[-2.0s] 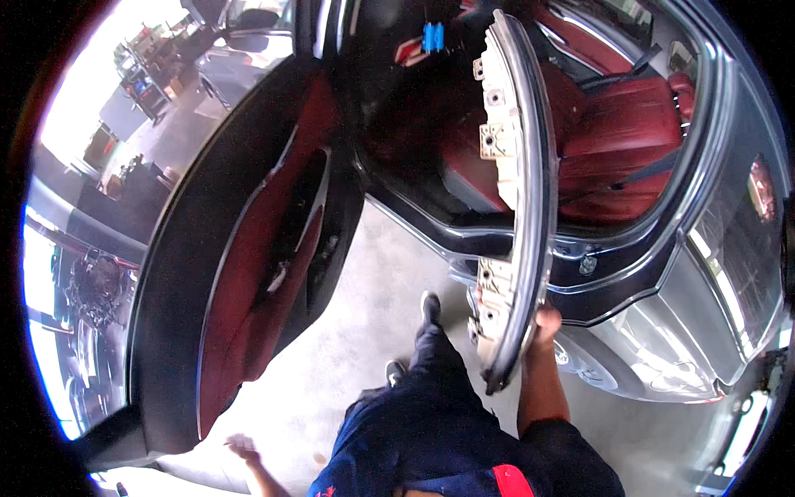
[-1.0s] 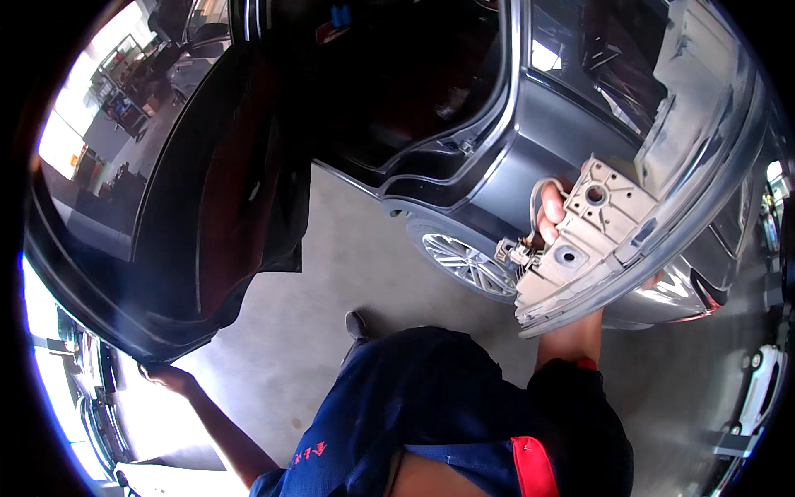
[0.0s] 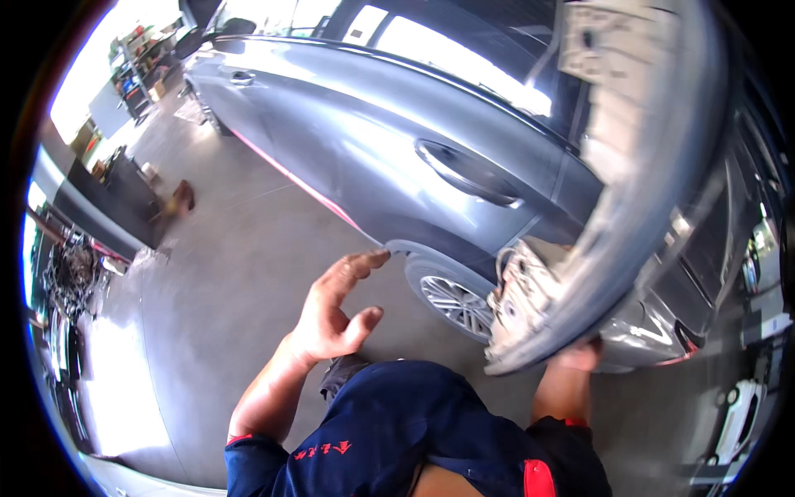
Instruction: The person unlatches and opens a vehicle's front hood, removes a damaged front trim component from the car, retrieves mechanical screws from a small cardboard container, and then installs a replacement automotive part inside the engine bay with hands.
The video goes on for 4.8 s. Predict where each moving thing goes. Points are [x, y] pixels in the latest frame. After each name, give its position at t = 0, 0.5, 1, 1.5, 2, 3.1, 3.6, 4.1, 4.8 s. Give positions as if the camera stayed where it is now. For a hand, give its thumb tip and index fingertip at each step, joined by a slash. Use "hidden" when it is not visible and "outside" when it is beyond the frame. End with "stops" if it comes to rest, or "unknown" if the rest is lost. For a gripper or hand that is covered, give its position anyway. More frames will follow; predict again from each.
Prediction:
long curved black trim with beige brackets: [646, 149] [154, 205] [132, 200] [141, 172] [138, 134] [126, 105] [117, 113] [119, 126] [139, 109]
left hand: [379, 314]/[382, 260] [161, 229]/[186, 205] [149, 202]/[148, 203] [141, 185]/[135, 172] [139, 146]/[136, 132] [125, 104]/[131, 102] [120, 111]/[120, 112] [121, 127]/[120, 128] [137, 112]/[137, 113]
right hand: [570, 351]/[564, 264] [232, 254]/[222, 214] [175, 204]/[171, 185] [141, 146]/[146, 152] [155, 113]/[152, 120] [148, 95]/[151, 100] [175, 113]/[180, 114] [168, 100]/[171, 101] [171, 97]/[172, 99]

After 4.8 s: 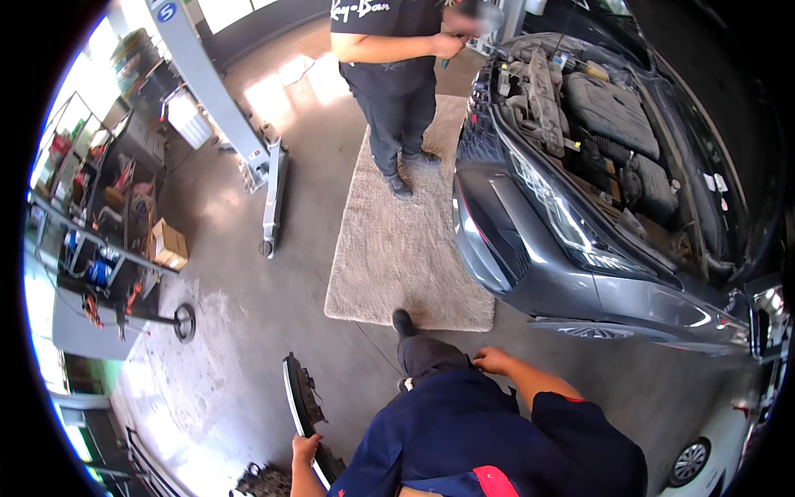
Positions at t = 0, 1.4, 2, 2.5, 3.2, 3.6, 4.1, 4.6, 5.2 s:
long curved black trim with beige brackets: [307, 422] [269, 176] [345, 142] [362, 137] [359, 133] [347, 126] [348, 124] [359, 122] [412, 35]
left hand: [322, 437]/[315, 434] [266, 190]/[265, 178] [335, 149]/[340, 139] [349, 142]/[345, 140] [346, 133]/[342, 132] [333, 130]/[330, 128] [335, 129]/[331, 126] [343, 129]/[344, 126] [413, 48]/[425, 42]
right hand: [475, 362]/[476, 362] [395, 247]/[396, 254] [453, 238]/[449, 243] [430, 253]/[428, 256] [422, 228]/[419, 234] [425, 231]/[422, 236] [423, 240]/[420, 244] [434, 242]/[431, 245] [458, 252]/[455, 255]

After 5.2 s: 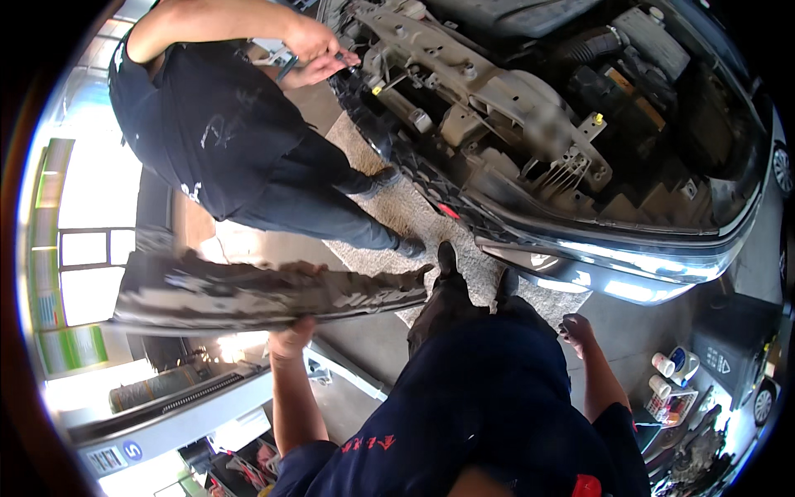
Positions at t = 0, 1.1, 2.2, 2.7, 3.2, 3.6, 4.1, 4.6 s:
long curved black trim with beige brackets: [276, 298] [388, 269] [436, 267] [422, 267] [443, 261] [445, 270] stops
left hand: [311, 319]/[294, 264] [274, 258]/[300, 218] [409, 288]/[432, 239] [432, 301]/[451, 243] [432, 286]/[456, 248] [434, 294]/[455, 258] [426, 295]/[451, 259] [422, 294]/[451, 256]
right hand: [563, 320]/[561, 319] [642, 285]/[573, 237] [625, 342]/[641, 264] [630, 342]/[636, 267] [630, 334]/[637, 268] [630, 336]/[631, 269] stops

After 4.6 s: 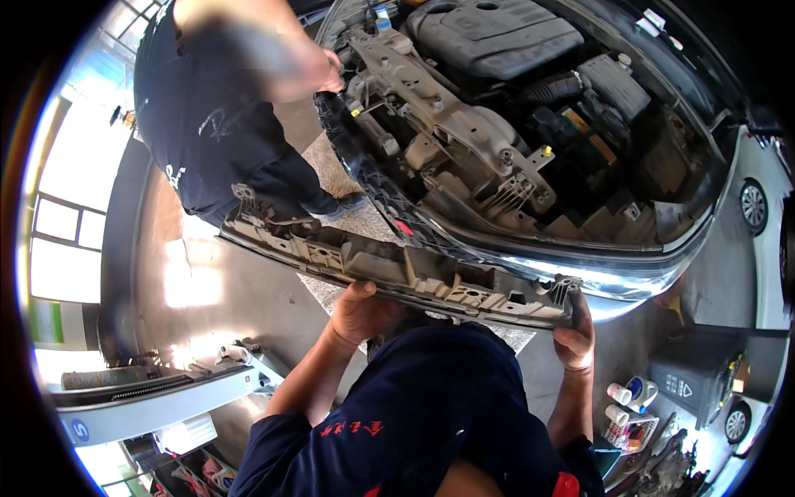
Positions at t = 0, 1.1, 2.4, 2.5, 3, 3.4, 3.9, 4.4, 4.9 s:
long curved black trim with beige brackets: [388, 271] [423, 276] [416, 273] [412, 269] [395, 267] [377, 257] [355, 216] [324, 195] [317, 163]
left hand: [367, 287]/[396, 258] [359, 278]/[393, 247] [369, 280]/[396, 249] [364, 279]/[396, 249] [371, 276]/[400, 247] [356, 268]/[385, 244] [337, 211]/[364, 201] [318, 184]/[342, 185] [303, 144]/[318, 145]
right hand: [562, 335]/[563, 275] [555, 337]/[556, 280] [559, 335]/[557, 281] [561, 338]/[561, 283] [567, 332]/[561, 277] [554, 324]/[549, 271] [503, 310]/[514, 262] [410, 294]/[440, 258] [399, 238]/[418, 221]

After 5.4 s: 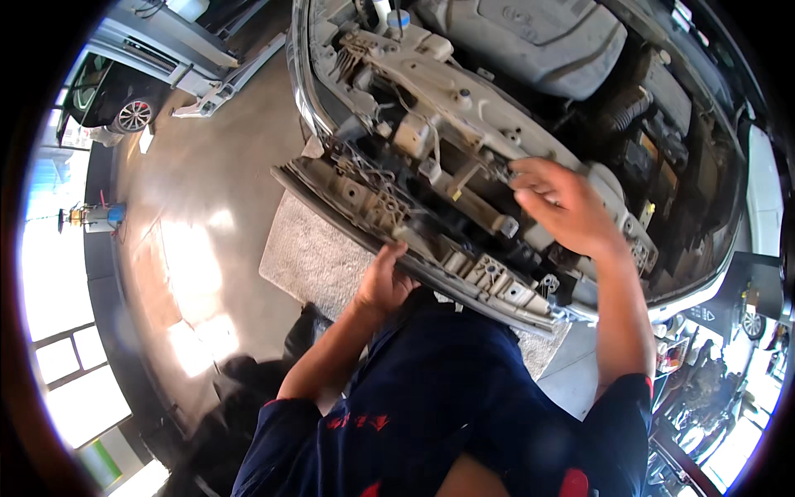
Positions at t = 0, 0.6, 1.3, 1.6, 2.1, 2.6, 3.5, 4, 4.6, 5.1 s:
long curved black trim with beige brackets: [416, 255] [410, 230] [417, 226] [414, 221] [419, 223] [412, 218] [410, 216] [415, 215] [444, 229] [451, 227]
left hand: [396, 244]/[414, 243] [413, 244]/[426, 240] [423, 235]/[435, 240] [421, 252]/[428, 234] [421, 229]/[432, 239] [413, 221]/[428, 230] [414, 216]/[431, 228] [416, 218]/[436, 229] [413, 206]/[434, 214] [409, 200]/[429, 213]
right hand: [523, 195]/[520, 169] [388, 126]/[395, 111] [383, 120]/[380, 124] [383, 125]/[386, 126] [387, 122]/[383, 126] [395, 126]/[384, 124] [398, 145]/[378, 125] [435, 164]/[421, 123] [561, 323]/[550, 322] [553, 316]/[545, 312]

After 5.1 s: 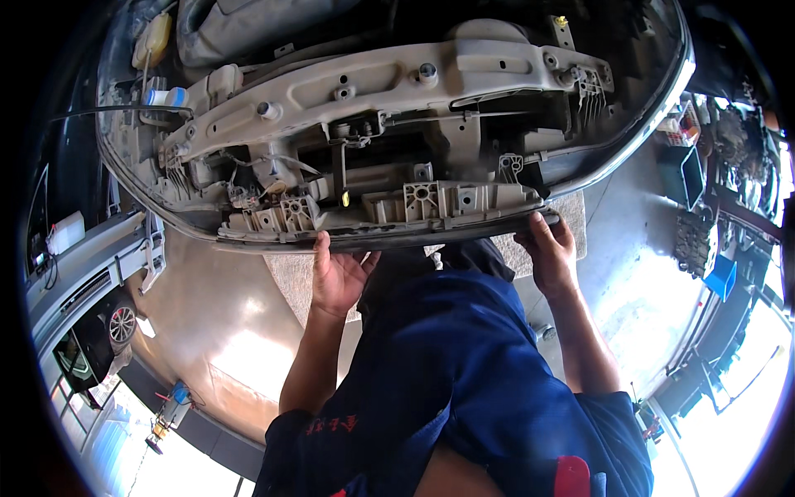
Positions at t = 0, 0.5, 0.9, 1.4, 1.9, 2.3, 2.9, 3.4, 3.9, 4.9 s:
left hand: [320, 232]/[348, 220] [319, 233]/[347, 218] [318, 229]/[347, 218] [308, 241]/[340, 243] [297, 242]/[317, 242] [258, 236]/[283, 233] [265, 224]/[292, 238] [272, 226]/[296, 238] [268, 232]/[289, 237] [267, 235]/[287, 235]
right hand: [539, 214]/[530, 211] [539, 208]/[527, 214] [534, 195]/[521, 203] [533, 193]/[514, 200] [534, 189]/[510, 199] [544, 182]/[520, 192] [543, 178]/[519, 184] [554, 178]/[535, 193] [554, 181]/[535, 194] [549, 175]/[530, 183]

